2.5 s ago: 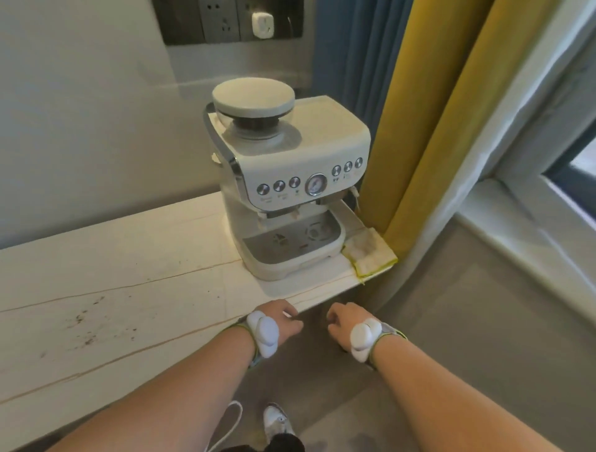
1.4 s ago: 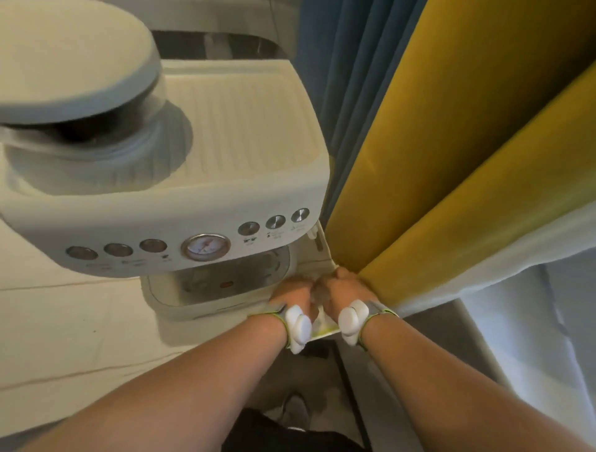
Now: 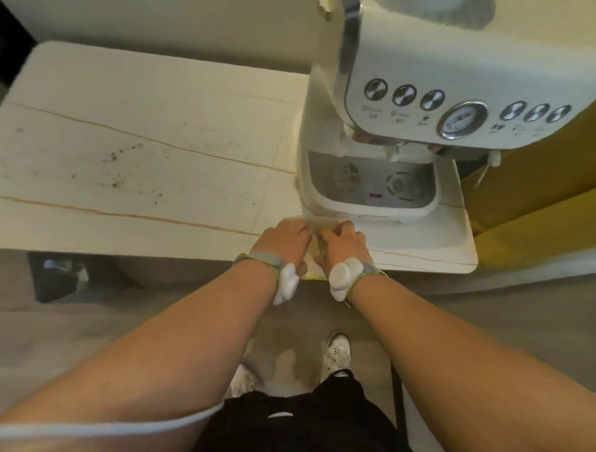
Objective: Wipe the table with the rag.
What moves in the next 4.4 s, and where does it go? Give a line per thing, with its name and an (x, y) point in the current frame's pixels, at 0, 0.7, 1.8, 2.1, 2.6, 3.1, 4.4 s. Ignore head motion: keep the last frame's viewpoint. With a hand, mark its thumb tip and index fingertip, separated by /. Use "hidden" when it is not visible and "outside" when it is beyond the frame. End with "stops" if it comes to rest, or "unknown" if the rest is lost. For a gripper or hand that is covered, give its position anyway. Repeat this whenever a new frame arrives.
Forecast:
beige rag with yellow trim: (315, 250) (248, 237) (243, 146) (216, 200) (212, 207) (248, 140) (223, 77)
left hand: (305, 264)/(305, 238) (246, 253)/(252, 220) (244, 171)/(246, 143) (220, 227)/(228, 194) (215, 234)/(230, 200) (241, 164)/(264, 139) (215, 99)/(226, 82)
right hand: (321, 257)/(320, 237) (255, 255)/(259, 221) (247, 186)/(256, 146) (228, 241)/(241, 193) (220, 234)/(245, 202) (253, 161)/(278, 149) (228, 96)/(240, 76)

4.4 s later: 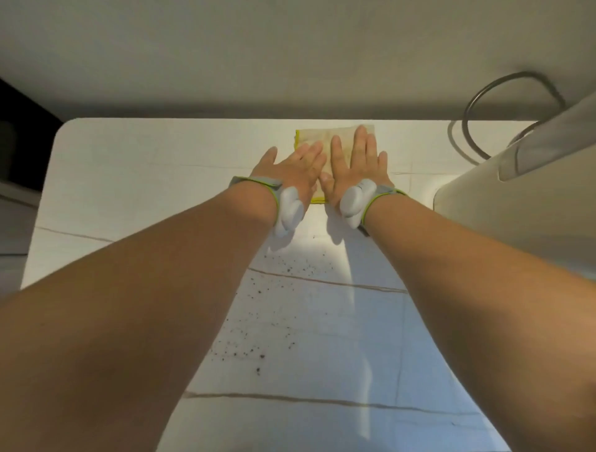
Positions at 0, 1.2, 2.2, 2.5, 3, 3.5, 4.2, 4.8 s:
beige rag with yellow trim: (333, 164) (291, 407) (301, 166) (287, 141) (271, 230) (243, 362) (250, 351) (270, 186)
left hand: (311, 183)/(321, 150) (272, 443)/(282, 372) (273, 200)/(288, 142) (264, 161)/(272, 122) (251, 250)/(257, 207) (220, 386)/(231, 331) (230, 375)/(244, 315) (245, 200)/(260, 160)
right hand: (326, 172)/(338, 137) (280, 411)/(302, 362) (288, 175)/(305, 136) (276, 153)/(289, 116) (259, 242)/(274, 201) (228, 373)/(250, 325) (235, 359)/(261, 313) (252, 193)/(276, 158)

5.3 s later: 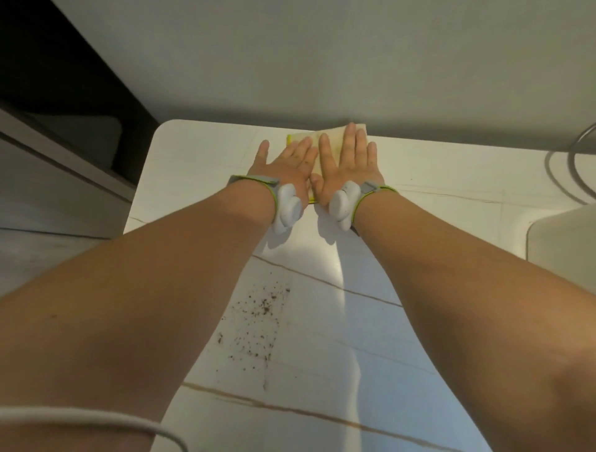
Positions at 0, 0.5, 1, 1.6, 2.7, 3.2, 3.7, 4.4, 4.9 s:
beige rag with yellow trim: (327, 165) (291, 255) (288, 399) (269, 423) (265, 159) (260, 219) (236, 360) outside (248, 323)
left hand: (305, 184)/(313, 145) (275, 281)/(279, 234) (268, 428)/(285, 367) (247, 439)/(269, 380) (242, 177)/(249, 139) (238, 240)/(248, 199) (211, 390)/(231, 331) outside/(211, 428) (230, 344)/(244, 286)
right hand: (315, 173)/(327, 134) (280, 267)/(289, 221) (277, 410)/(298, 360) (255, 424)/(282, 378) (250, 169)/(262, 130) (247, 234)/(258, 188) (220, 377)/(241, 325) outside/(224, 423) (232, 328)/(259, 283)

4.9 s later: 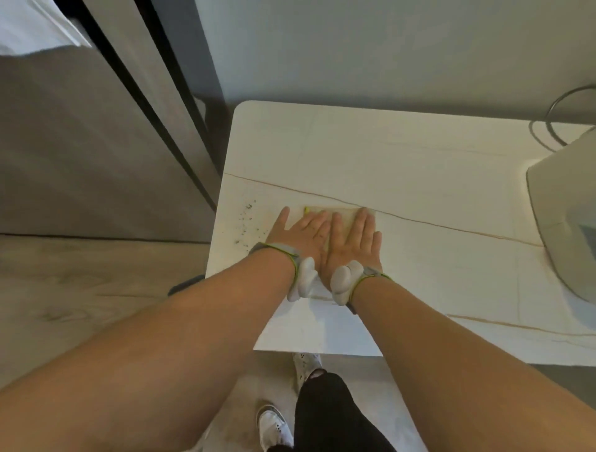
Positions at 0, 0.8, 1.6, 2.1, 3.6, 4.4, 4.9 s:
beige rag with yellow trim: (336, 242) (294, 134) (289, 255) (267, 345) (265, 125) (250, 251) (238, 334)
left hand: (326, 256)/(329, 215) (282, 145)/(283, 116) (265, 280)/(280, 236) (244, 368)/(262, 319) (255, 136)/(253, 115) (230, 277)/(238, 234) (219, 383)/(229, 317)
right hand: (323, 248)/(341, 212) (282, 139)/(290, 110) (276, 265)/(289, 226) (254, 356)/(272, 311) (258, 129)/(261, 104) (240, 260)/(247, 223) (243, 373)/(244, 305)

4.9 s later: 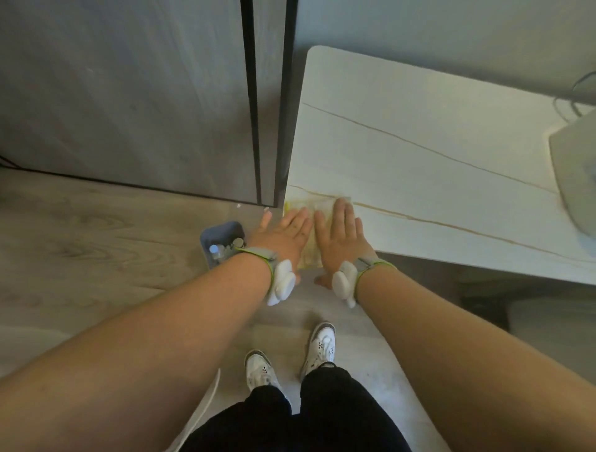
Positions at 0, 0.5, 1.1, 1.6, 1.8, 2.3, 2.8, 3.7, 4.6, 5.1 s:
beige rag with yellow trim: (316, 232) (319, 261) (345, 246) (320, 224) (326, 226) (436, 237) (511, 254) (555, 260) outside outside
left hand: (301, 268)/(310, 217) (300, 292)/(316, 251) (335, 245)/(346, 214) (322, 244)/(321, 201) (337, 250)/(324, 203) (441, 257)/(432, 213) (504, 264)/(509, 232) (547, 270)/(544, 240) outside outside
right hand: (314, 269)/(321, 210) (333, 277)/(324, 244) (356, 251)/(349, 219) (319, 250)/(324, 205) (328, 252)/(330, 207) (437, 257)/(440, 217) (513, 274)/(516, 236) (569, 273)/(557, 239) outside outside

